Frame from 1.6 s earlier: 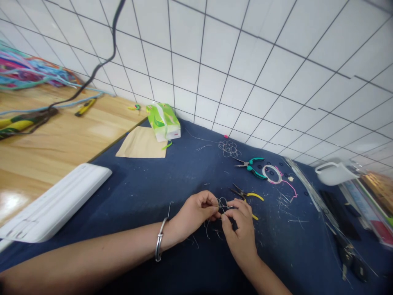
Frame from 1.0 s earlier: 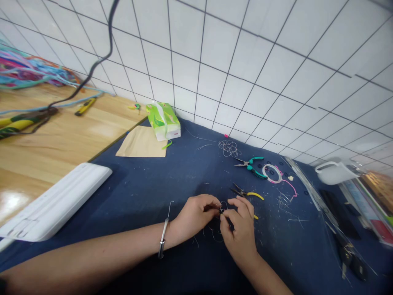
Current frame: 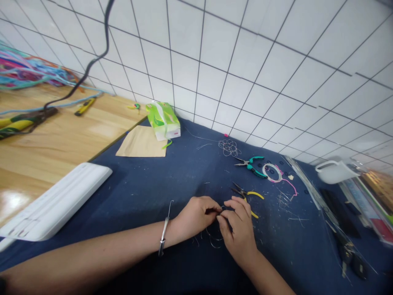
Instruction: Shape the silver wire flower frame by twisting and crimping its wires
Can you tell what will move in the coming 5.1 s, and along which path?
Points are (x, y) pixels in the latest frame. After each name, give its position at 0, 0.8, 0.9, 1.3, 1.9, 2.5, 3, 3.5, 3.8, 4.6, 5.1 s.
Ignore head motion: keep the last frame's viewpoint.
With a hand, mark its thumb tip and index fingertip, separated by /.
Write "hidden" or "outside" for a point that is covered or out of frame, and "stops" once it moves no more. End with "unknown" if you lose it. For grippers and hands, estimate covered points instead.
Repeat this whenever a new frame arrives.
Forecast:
left hand: (215, 210)/(224, 212) (220, 212)/(222, 210) (220, 212)/(222, 210) (221, 212)/(222, 210) (220, 214)/(221, 210) (216, 211)/(222, 211) (217, 210)/(223, 213) (224, 211)/(224, 214) (223, 211)/(223, 214) (222, 215)/(223, 216) (225, 216)/(222, 214)
right hand: (224, 217)/(220, 217) (228, 216)/(223, 213) (228, 217)/(222, 213) (226, 218)/(221, 214) (226, 218)/(222, 213) (225, 217)/(223, 223) (226, 216)/(222, 219) (229, 216)/(225, 220) (228, 217)/(222, 218) (229, 217)/(225, 223) (229, 218)/(222, 224)

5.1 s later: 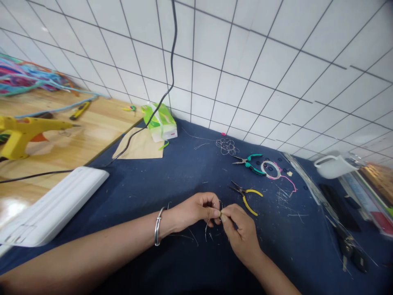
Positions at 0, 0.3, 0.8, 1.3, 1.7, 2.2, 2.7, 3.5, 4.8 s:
silver wire flower frame: (214, 225) (215, 224) (217, 219) (219, 216) (217, 218) (216, 215) (217, 217) (216, 221) (213, 228)
yellow-handled pliers: (243, 192) (243, 192) (243, 192) (243, 192) (245, 195) (242, 207) (241, 210) (237, 212) (233, 217)
left hand: (222, 214)/(219, 213) (222, 214)/(218, 213) (222, 208)/(218, 208) (223, 211)/(220, 208) (221, 208)/(219, 208) (220, 204)/(220, 206) (221, 207)/(220, 210) (222, 209)/(221, 214) (222, 222)/(221, 215)
right hand: (226, 217)/(220, 222) (225, 217)/(220, 222) (225, 214)/(219, 219) (229, 209)/(224, 209) (246, 203)/(248, 188) (244, 215)/(243, 204) (240, 218)/(240, 205) (238, 221)/(238, 208) (235, 224)/(233, 212)

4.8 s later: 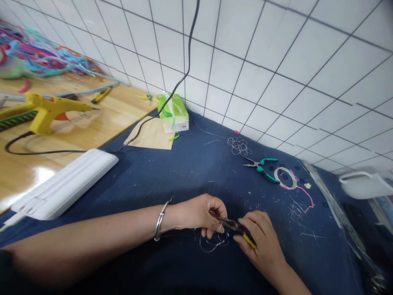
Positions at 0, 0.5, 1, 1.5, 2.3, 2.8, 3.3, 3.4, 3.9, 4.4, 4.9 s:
silver wire flower frame: (215, 237) (214, 237) (214, 236) (214, 235) (213, 236) (213, 236) (213, 235) (213, 235) (213, 233) (216, 230) (217, 226)
left hand: (225, 232)/(225, 223) (225, 230)/(225, 223) (224, 227)/(224, 222) (223, 222)/(224, 219) (223, 226)/(225, 223) (224, 227)/(225, 224) (221, 223)/(224, 222) (219, 221)/(224, 221) (218, 217)/(222, 219) (222, 214)/(225, 213) (220, 209)/(223, 210)
right hand: (239, 236)/(239, 222) (238, 237)/(238, 227) (238, 238)/(238, 230) (243, 236)/(245, 223) (241, 232)/(241, 223) (239, 234)/(240, 225) (239, 238)/(240, 228) (239, 239)/(240, 230) (241, 240)/(240, 235) (245, 234)/(244, 229) (243, 236)/(242, 230)

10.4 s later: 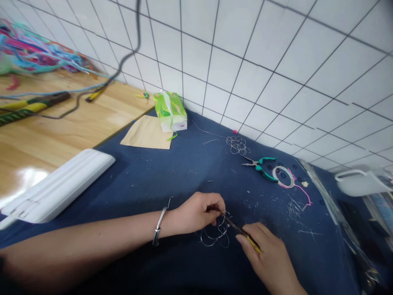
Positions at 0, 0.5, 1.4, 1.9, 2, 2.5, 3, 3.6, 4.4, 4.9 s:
left hand: (219, 214)/(226, 215) (220, 212)/(223, 215) (217, 212)/(220, 215) (216, 213)/(221, 218) (217, 213)/(221, 217) (216, 214)/(221, 218) (215, 216)/(222, 220) (222, 218)/(229, 219) (226, 209)/(222, 208) (224, 209)/(220, 205)
right hand: (244, 236)/(241, 232) (245, 234)/(243, 227) (244, 236)/(242, 230) (244, 236)/(243, 228) (244, 236)/(243, 230) (245, 235)/(244, 232) (247, 238)/(248, 240) (248, 239)/(248, 242) (248, 234)/(249, 222) (246, 232)/(246, 220)

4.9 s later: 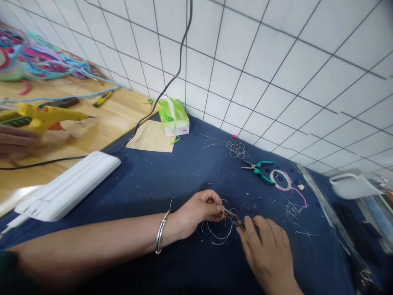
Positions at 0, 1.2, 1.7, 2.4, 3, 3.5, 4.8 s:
silver wire flower frame: (219, 223) (219, 223) (221, 225) (228, 230) (225, 229) (219, 229) (225, 223)
left hand: (224, 208)/(220, 205) (222, 208)/(218, 207) (224, 210)/(219, 209) (229, 215)/(225, 213) (229, 214)/(225, 213) (227, 211)/(229, 215) (225, 210)/(225, 218)
right hand: (245, 230)/(245, 218) (246, 232)/(242, 219) (247, 233)/(244, 220) (253, 237)/(250, 223) (251, 235)/(250, 224) (249, 233)/(251, 223) (248, 231)/(251, 222)

